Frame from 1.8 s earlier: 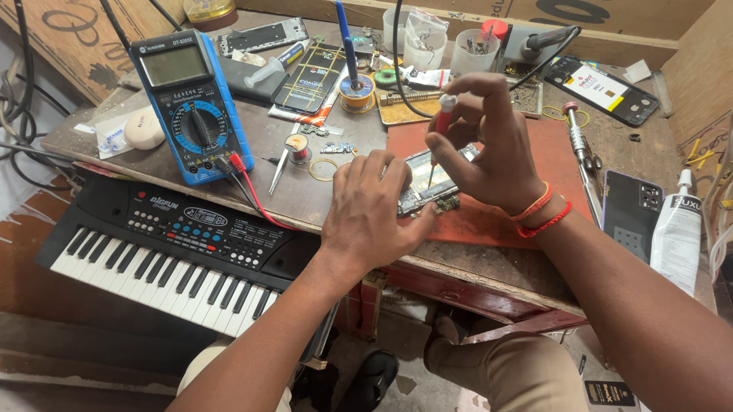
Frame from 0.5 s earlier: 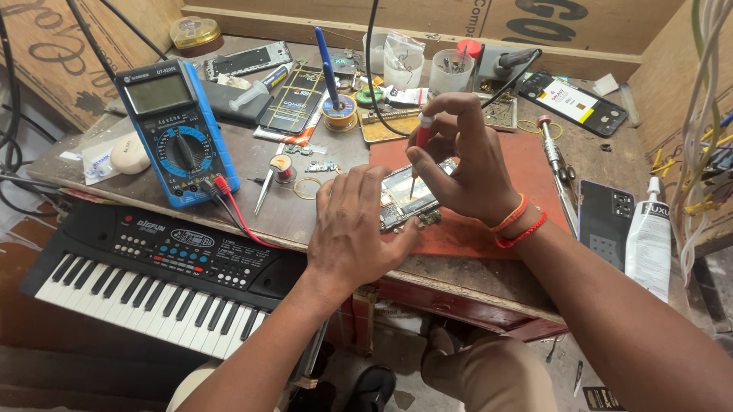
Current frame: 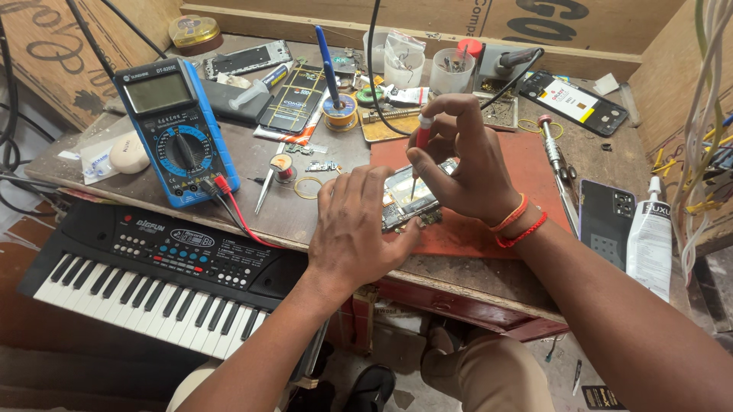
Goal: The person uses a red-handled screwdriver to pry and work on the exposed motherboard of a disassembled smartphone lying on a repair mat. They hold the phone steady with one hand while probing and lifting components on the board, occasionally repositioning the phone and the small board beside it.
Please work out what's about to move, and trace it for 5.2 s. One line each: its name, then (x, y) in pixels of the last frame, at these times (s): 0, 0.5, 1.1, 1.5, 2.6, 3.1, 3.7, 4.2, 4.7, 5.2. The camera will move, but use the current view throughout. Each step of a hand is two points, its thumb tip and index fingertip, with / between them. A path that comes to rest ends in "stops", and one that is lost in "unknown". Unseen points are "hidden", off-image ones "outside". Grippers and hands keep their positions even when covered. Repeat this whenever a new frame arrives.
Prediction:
red-handled screwdriver: (419, 151) (419, 151) (417, 152) (418, 152) (417, 153) (417, 153) (423, 147) (418, 152) (425, 145) (431, 137)
left hand: (414, 222)/(390, 171) (414, 222)/(389, 170) (414, 223)/(389, 171) (415, 223)/(389, 170) (415, 223)/(388, 171) (414, 221)/(389, 171) (401, 223)/(385, 168) (398, 225)/(385, 166) (393, 216)/(383, 162) (407, 230)/(396, 226)
right hand: (414, 152)/(434, 112) (413, 151)/(433, 111) (411, 151)/(431, 113) (412, 151)/(430, 113) (410, 153)/(430, 115) (411, 153)/(429, 115) (414, 145)/(434, 110) (412, 152)/(428, 116) (418, 141)/(438, 108) (423, 137)/(445, 100)

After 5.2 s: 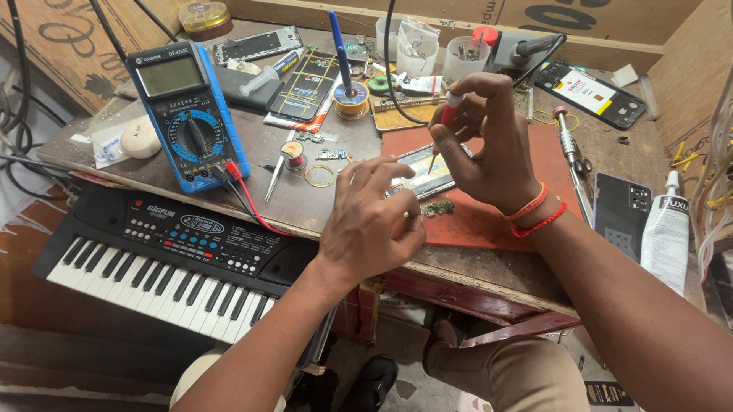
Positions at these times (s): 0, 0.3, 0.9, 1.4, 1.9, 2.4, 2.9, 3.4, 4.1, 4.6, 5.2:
red-handled screwdriver: (443, 127) (444, 127) (438, 135) (427, 141) (429, 137) (429, 137) (423, 132) (413, 125) (427, 127) (439, 123) (439, 123)
disassembled smartphone with exposed silver frame: (426, 173) (426, 172) (422, 177) (416, 176) (417, 177) (418, 174) (412, 173) (402, 168) (414, 172) (421, 171) (422, 173)
left hand: (416, 221)/(405, 217) (416, 221)/(403, 217) (413, 213)/(395, 158) (411, 210)/(392, 160) (413, 206)/(393, 157) (417, 201)/(394, 152) (413, 197)/(388, 147) (404, 190)/(382, 146) (409, 195)/(385, 144) (409, 201)/(384, 148) (404, 202)/(387, 152)
right hand: (436, 126)/(460, 89) (437, 127)/(460, 90) (430, 134)/(453, 98) (421, 141)/(439, 103) (422, 137)/(442, 101) (423, 137)/(441, 102) (415, 130)/(433, 96) (398, 120)/(414, 80) (419, 124)/(443, 96) (434, 119)/(456, 88) (433, 123)/(452, 90)

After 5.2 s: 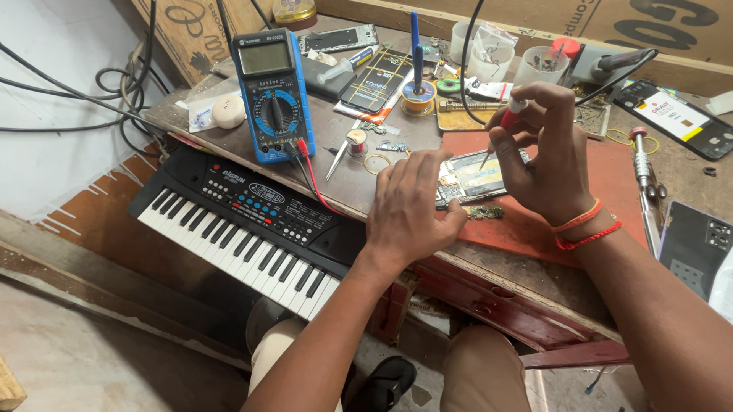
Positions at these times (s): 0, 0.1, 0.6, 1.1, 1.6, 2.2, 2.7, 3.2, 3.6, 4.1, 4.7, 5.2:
red-handled screwdriver: (503, 129) (503, 129) (506, 127) (533, 109) (544, 106) (539, 108) (536, 109) (522, 124) (504, 149) (492, 162) (489, 169) (494, 171)
left hand: (454, 204)/(445, 152) (454, 203)/(444, 153) (453, 201)/(444, 148) (418, 174)/(423, 144) (441, 200)/(437, 158) (444, 200)/(435, 151) (455, 209)/(444, 157) (458, 222)/(458, 210) (462, 228)/(459, 213) (461, 230)/(444, 215) (463, 231)/(458, 217) (463, 231)/(458, 219)
right hand: (496, 129)/(523, 97) (498, 128)/(522, 96) (498, 123)/(529, 97) (521, 103)/(559, 83) (529, 100)/(546, 85) (525, 102)/(541, 85) (521, 106)/(541, 85) (513, 113)/(530, 96) (497, 129)/(518, 96) (482, 151)/(501, 115) (493, 158)/(497, 136) (506, 134)/(506, 131)

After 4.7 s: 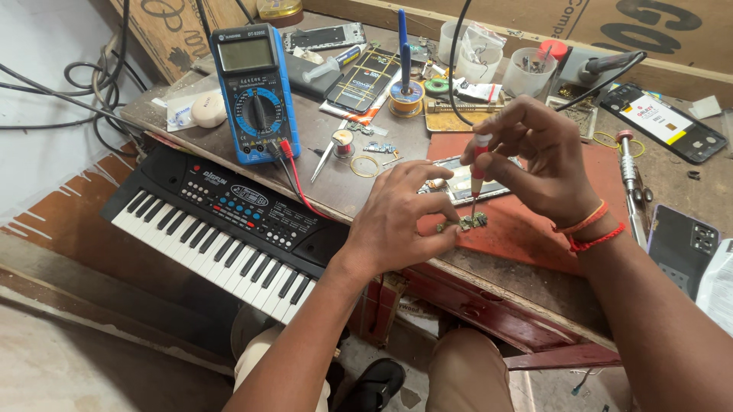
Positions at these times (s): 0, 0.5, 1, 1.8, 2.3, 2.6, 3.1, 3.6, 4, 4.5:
red-handled screwdriver: (478, 172) (482, 173) (465, 181) (469, 178) (476, 172) (483, 170) (475, 176) stops
left hand: (451, 234)/(447, 220) (452, 233)/(446, 221) (453, 228)/(443, 217) (447, 237)/(445, 220) (445, 236)/(435, 226) (447, 234)/(421, 233) (447, 235)/(443, 218) stops
right hand: (481, 160)/(486, 138) (494, 136)/(495, 133) (451, 152)/(464, 142) (459, 179)/(469, 148) (469, 163)/(490, 133) (475, 161)/(498, 131) (468, 169)/(485, 139) (463, 170)/(483, 140) stops

